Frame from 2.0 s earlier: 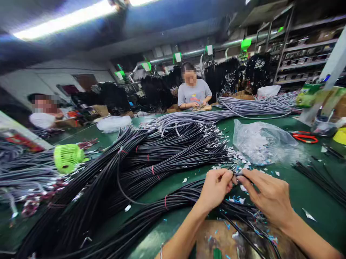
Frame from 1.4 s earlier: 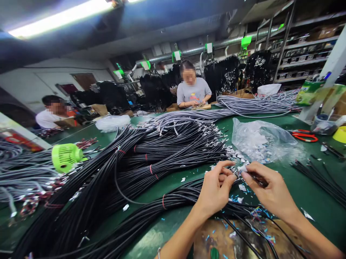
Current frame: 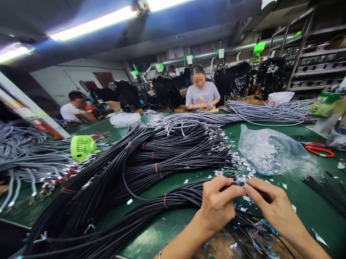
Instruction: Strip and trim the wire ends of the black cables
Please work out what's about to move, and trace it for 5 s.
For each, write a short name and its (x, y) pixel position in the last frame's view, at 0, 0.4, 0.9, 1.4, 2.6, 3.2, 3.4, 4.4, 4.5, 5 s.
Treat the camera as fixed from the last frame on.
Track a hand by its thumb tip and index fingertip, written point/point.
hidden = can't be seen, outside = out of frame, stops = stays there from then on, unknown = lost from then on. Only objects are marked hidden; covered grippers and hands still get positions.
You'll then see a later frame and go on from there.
black thread snips: (263, 195) (264, 194) (264, 194) (266, 183) (277, 172) (266, 197) (266, 194) (267, 197) stops
black cable: (234, 183) (233, 179) (236, 182) (238, 188) (237, 186) (240, 188) (240, 188) (235, 182) (235, 182) (238, 183)
left hand: (230, 189)/(247, 194) (235, 184)/(236, 175) (238, 178)/(238, 194) (245, 190)/(245, 192) (246, 188)/(241, 193) (245, 190)/(241, 195) (247, 192)/(239, 195) (240, 183)/(233, 190) (240, 183)/(234, 190) (237, 180)/(241, 197)
right hand: (245, 188)/(238, 182) (245, 185)/(238, 180) (245, 188)/(241, 183) (247, 182)/(249, 188) (266, 168)/(270, 170) (251, 189)/(250, 188) (248, 187)/(249, 191) (247, 187)/(241, 183) (247, 186)/(241, 182) (248, 187)/(244, 182)

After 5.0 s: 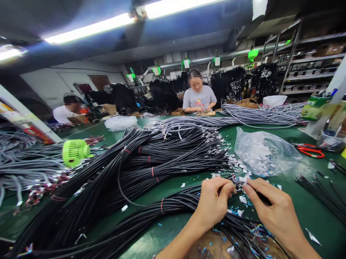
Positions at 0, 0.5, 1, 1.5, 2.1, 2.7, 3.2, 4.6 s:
black thread snips: (263, 198) (269, 192) (262, 195) (255, 187) (260, 191) (265, 181) (256, 201) (261, 199)
black cable: (234, 185) (236, 190) (233, 190) (233, 189) (236, 190) (237, 193) (236, 190) (234, 187)
left hand: (233, 182)/(236, 199) (241, 192)/(236, 198) (240, 192)/(237, 200) (238, 193)/(233, 196) (240, 195)/(235, 198) (245, 197)/(236, 199) (239, 192)/(240, 196) (238, 190)/(234, 193)
right hand: (244, 188)/(240, 184) (247, 188)/(247, 188) (243, 190)/(246, 191) (240, 186)/(246, 191) (247, 184)/(255, 194) (247, 180)/(256, 195) (255, 197)/(240, 192) (241, 192)/(242, 199)

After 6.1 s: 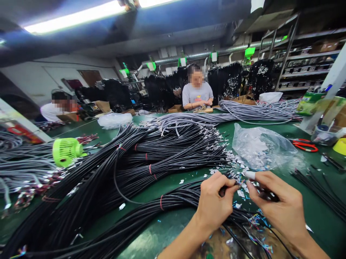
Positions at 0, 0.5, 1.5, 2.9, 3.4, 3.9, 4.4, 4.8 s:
black thread snips: (266, 194) (254, 210) (263, 194) (260, 169) (259, 171) (258, 183) (264, 190) (256, 195)
black cable: hidden hidden hidden hidden (233, 189) (234, 178) (231, 179) (226, 174)
left hand: (235, 185)/(236, 191) (231, 181)/(232, 186) (234, 187)/(236, 194) (243, 193)/(249, 192) (234, 194)/(237, 192) (238, 181)/(236, 182) (233, 180)/(233, 184) (230, 176)/(230, 173)
right hand: (250, 187)/(247, 180) (255, 197)/(245, 191) (244, 186)/(246, 171) (251, 168)/(248, 164) (254, 168)/(245, 161) (245, 179)/(243, 183) (246, 182)/(241, 175) (243, 188)/(237, 175)

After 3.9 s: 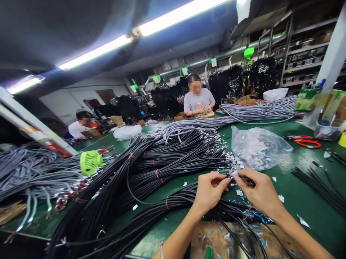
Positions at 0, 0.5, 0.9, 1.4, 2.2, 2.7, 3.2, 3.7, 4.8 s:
black thread snips: (248, 181) (252, 186) (245, 191) (249, 187) (246, 187) (248, 188) (250, 203) (252, 187) (248, 176)
black cable: (227, 177) (224, 178) (220, 173) (222, 176) (222, 178) (222, 178) (226, 185) stops
left hand: (230, 180)/(230, 180) (225, 178)/(226, 182) (222, 175)/(223, 172) (222, 171)/(225, 181) (225, 178)/(225, 181) (223, 173)/(226, 184) (227, 180)/(220, 195) (229, 179)/(230, 194) (231, 185)/(233, 190)
right hand: (235, 177)/(235, 181) (236, 180)/(232, 173) (234, 185)/(230, 174) (232, 181)/(228, 173) (231, 180)/(227, 176) (233, 181)/(229, 178) (245, 193)/(231, 185) (236, 182)/(235, 171) (232, 175)/(235, 185)

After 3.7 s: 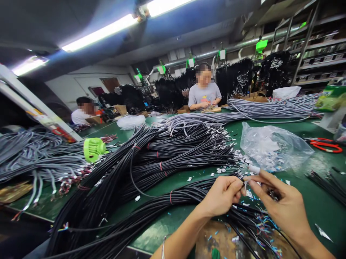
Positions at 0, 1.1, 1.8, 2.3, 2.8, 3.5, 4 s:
black thread snips: (272, 193) (268, 180) (275, 200) (273, 197) (272, 186) (272, 180) (260, 190)
black cable: (242, 183) (240, 185) (240, 182) (238, 182) (240, 180) (235, 178) (235, 178)
left hand: (247, 181)/(245, 197) (247, 188)/(249, 193) (242, 176)/(237, 194) (241, 178)/(235, 192) (249, 183)/(244, 192) (238, 180)/(241, 182) (239, 180)/(239, 183)
right hand: (253, 185)/(251, 172) (249, 177)/(250, 188) (254, 190)/(248, 180) (250, 186)/(246, 176) (247, 181)/(245, 173) (255, 176)/(262, 168) (249, 182)/(249, 176)

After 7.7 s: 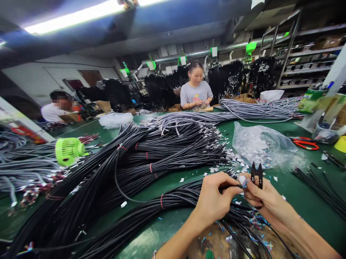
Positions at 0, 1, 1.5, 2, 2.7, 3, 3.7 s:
black thread snips: (257, 178) (283, 176) (266, 189) (268, 200) (261, 195) (261, 195) (265, 189)
black cable: (236, 186) (236, 186) (235, 182) (236, 185) (230, 180) stops
left hand: (241, 189)/(242, 189) (243, 189)/(236, 193) (244, 186)/(241, 194) (245, 189)/(233, 193) (235, 181)/(228, 188) (235, 181)/(229, 189) (238, 178)/(234, 191)
right hand: (244, 179)/(243, 185) (269, 168)/(267, 172) (246, 180)/(247, 187) (249, 185)/(248, 186) (242, 186)/(234, 179) (242, 186)/(236, 179) (245, 183)/(244, 180)

